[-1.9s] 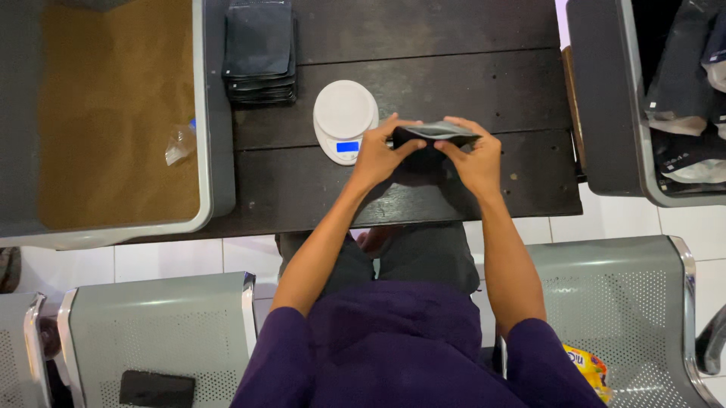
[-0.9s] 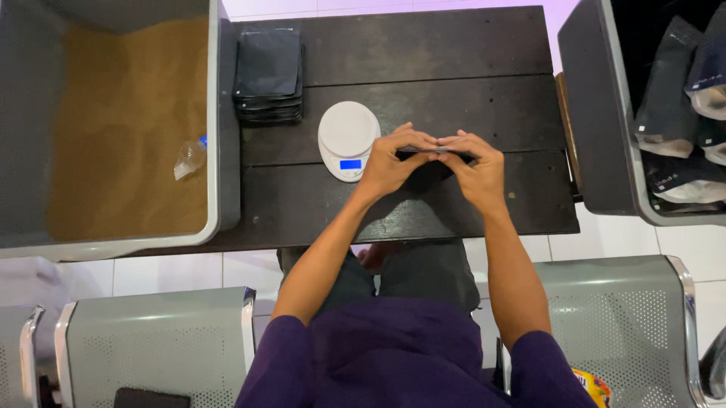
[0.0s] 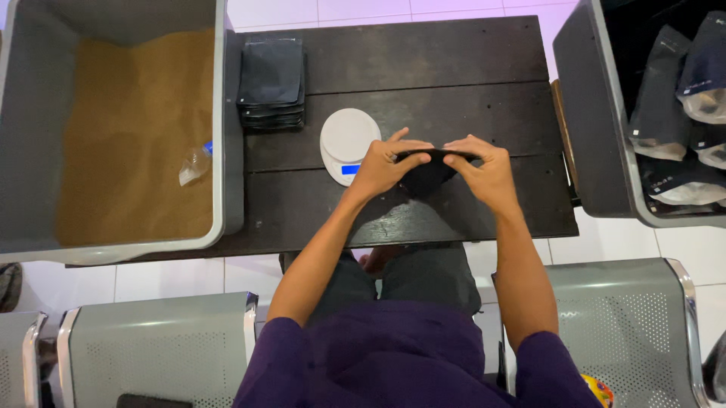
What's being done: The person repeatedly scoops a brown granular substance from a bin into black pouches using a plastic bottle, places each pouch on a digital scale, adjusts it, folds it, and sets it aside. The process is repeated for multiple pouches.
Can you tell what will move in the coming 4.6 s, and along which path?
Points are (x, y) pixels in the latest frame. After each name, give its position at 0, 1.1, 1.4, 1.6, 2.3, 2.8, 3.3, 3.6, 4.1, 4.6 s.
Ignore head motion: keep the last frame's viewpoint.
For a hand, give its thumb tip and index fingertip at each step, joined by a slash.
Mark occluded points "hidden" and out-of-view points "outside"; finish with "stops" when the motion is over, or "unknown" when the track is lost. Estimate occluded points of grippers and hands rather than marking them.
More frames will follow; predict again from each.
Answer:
black stand-up pouch: (432, 167) (431, 167) (430, 169) (422, 173) outside outside outside outside hidden hidden
black stand-up pouch: (271, 70) (271, 70) (271, 70) (271, 70) (271, 70) (271, 70) (271, 70) (271, 70) (264, 70) (252, 78)
left hand: (431, 156)/(433, 146) (416, 154)/(419, 168) (432, 178)/(433, 137) (422, 183)/(424, 151) (722, 79)/outside outside (651, 75)/(679, 30) (403, 95)/(396, 64) (260, 154)/(253, 140) (279, 139)/(251, 114)
right hand: (443, 157)/(446, 154) (455, 162)/(455, 163) (428, 185)/(467, 134) (418, 191)/(463, 150) outside outside (674, 61)/(688, 26) (405, 92)/(401, 63) (275, 102)/(274, 89) (282, 102)/(283, 103)

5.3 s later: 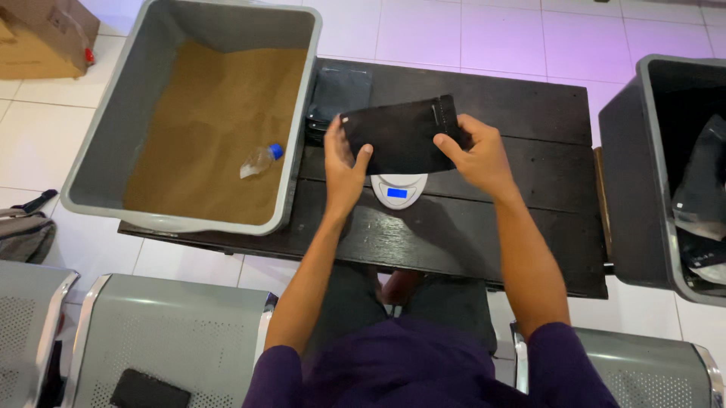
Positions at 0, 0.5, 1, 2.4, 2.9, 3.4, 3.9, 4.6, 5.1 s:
black stand-up pouch: (399, 138) (397, 153) (409, 151) (421, 148) (432, 160) (439, 168) (436, 165) (362, 128) (127, 123)
left hand: (367, 147)/(339, 117) (407, 169)/(386, 118) (406, 172)/(402, 131) (454, 183)/(474, 156) (403, 133)/(389, 107) (399, 135)/(395, 132) (394, 140)/(386, 141) (406, 172)/(414, 141) (171, 119)/(66, 103)
right hand: (438, 138)/(441, 134) (398, 184)/(399, 148) (415, 174)/(412, 154) (448, 200)/(444, 177) (459, 223)/(458, 186) (467, 200)/(458, 188) (461, 206)/(458, 221) (393, 180)/(411, 182) (249, 101)/(238, 94)

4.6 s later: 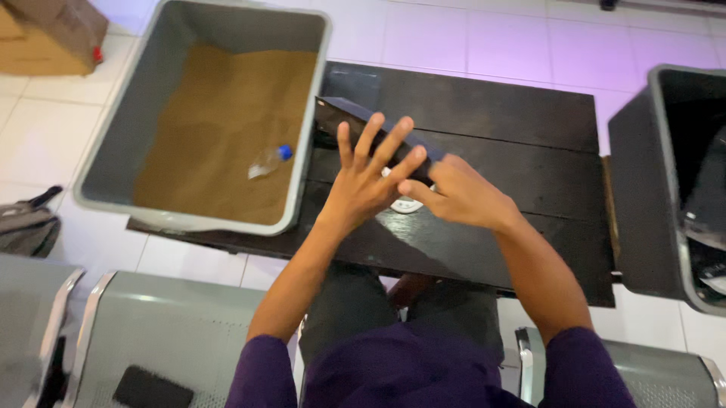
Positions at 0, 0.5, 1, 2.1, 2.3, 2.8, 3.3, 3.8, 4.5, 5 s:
black stand-up pouch: (374, 136) (140, 127) (141, 126) (166, 125) (195, 127) (213, 138) (202, 131) (191, 127) (212, 133) (211, 137)
clear plastic bottle scoop with blue cap: (270, 162) (270, 162) (259, 161) (263, 157) (262, 113) (232, 108) (278, 98) (268, 174) (248, 77) (214, 95)
left hand: (417, 180)/(427, 151) (184, 122)/(80, 106) (177, 122)/(95, 108) (201, 123)/(120, 101) (231, 137)/(166, 97) (249, 152)/(199, 105) (236, 139)/(177, 101) (226, 132)/(152, 98) (245, 148)/(191, 103) (243, 149)/(189, 105)
right hand: (405, 188)/(422, 191) (262, 106)/(250, 99) (281, 166)/(276, 147) (278, 155)/(267, 160) (286, 111)/(275, 107) (262, 109)/(237, 91) (295, 90)/(286, 84) (282, 185)/(273, 174) (275, 81)/(256, 61) (252, 92)/(219, 72)

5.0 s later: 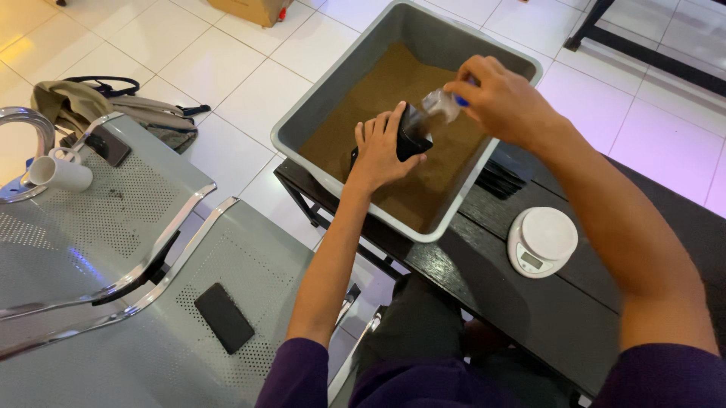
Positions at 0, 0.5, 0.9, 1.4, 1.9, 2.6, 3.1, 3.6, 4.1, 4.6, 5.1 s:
black stand-up pouch: (405, 136) (388, 116) (387, 115) (404, 130) (403, 131) (395, 127) (394, 125) (395, 123) (392, 121) (406, 135) (409, 135)
clear plastic bottle scoop with blue cap: (440, 107) (408, 188) (435, 157) (450, 101) (434, 108) (438, 127) (436, 131) (435, 142) (426, 184) (471, 104) (433, 109)
left hand: (425, 158)/(403, 103) (413, 131)/(371, 82) (411, 129)/(366, 82) (423, 148)/(398, 98) (418, 152)/(397, 100) (408, 141)/(380, 99) (409, 137)/(384, 96) (409, 134)/(382, 95) (409, 133)/(376, 92) (418, 154)/(399, 106) (421, 155)/(401, 105)
right hand: (467, 115)/(450, 88) (419, 194)/(416, 188) (439, 169)/(433, 159) (469, 112)/(457, 89) (451, 117)/(445, 93) (447, 142)/(450, 123) (447, 144)/(448, 124) (455, 139)/(450, 132) (431, 190)/(421, 180) (487, 114)/(477, 88) (462, 103)/(443, 95)

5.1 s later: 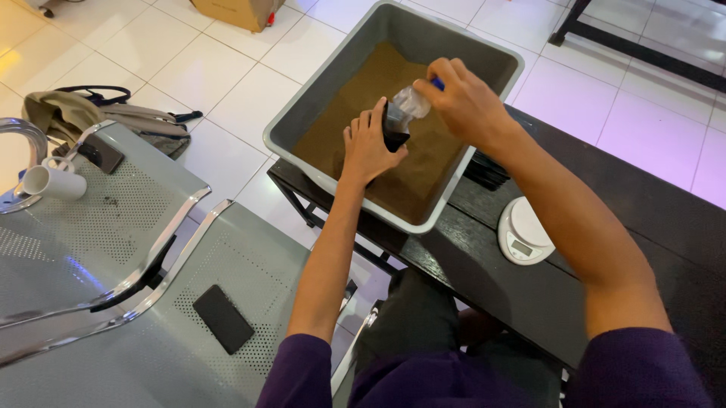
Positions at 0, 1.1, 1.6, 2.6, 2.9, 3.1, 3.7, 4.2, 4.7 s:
black stand-up pouch: (392, 128) (373, 117) (381, 127) (357, 112) (362, 112) (376, 116) (380, 122) (355, 109) (361, 109)
clear plastic bottle scoop with blue cap: (414, 101) (432, 124) (407, 99) (383, 181) (425, 132) (438, 93) (389, 97) (423, 74) (378, 174)
left hand: (405, 148)/(384, 99) (388, 134)/(354, 87) (396, 144)/(373, 96) (377, 127)/(335, 82) (379, 122)/(342, 82) (389, 133)/(361, 86) (392, 137)/(368, 91) (373, 118)/(333, 83) (379, 120)/(340, 80)
right hand: (442, 94)/(423, 86) (440, 133)/(436, 117) (428, 99)/(416, 80) (388, 188)/(379, 178) (431, 142)/(422, 128) (451, 106)/(445, 83) (427, 81)/(397, 82) (444, 78)/(432, 55) (387, 160)/(385, 156)

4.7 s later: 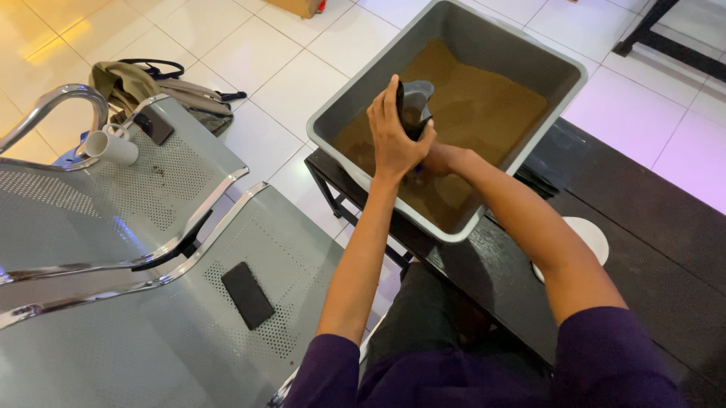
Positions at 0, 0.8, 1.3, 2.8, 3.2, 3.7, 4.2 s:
black stand-up pouch: (413, 110) (422, 117) (424, 121) (693, 277) (649, 297) (656, 306) (607, 222)
clear plastic bottle scoop with blue cap: (416, 176) (486, 89) (442, 96) (453, 195) stops
left hand: (429, 123)/(395, 78) (433, 136)/(410, 83) (436, 140)/(414, 86) (658, 263)/(697, 248) (615, 288)/(628, 286) (629, 288)/(645, 284) (580, 217)/(592, 211)
right hand: (428, 162)/(426, 158) (504, 103)/(496, 78) (474, 85)/(450, 76) (681, 306)/(679, 304) (652, 327)/(661, 327) (655, 327)/(666, 324) (614, 250)/(621, 245)

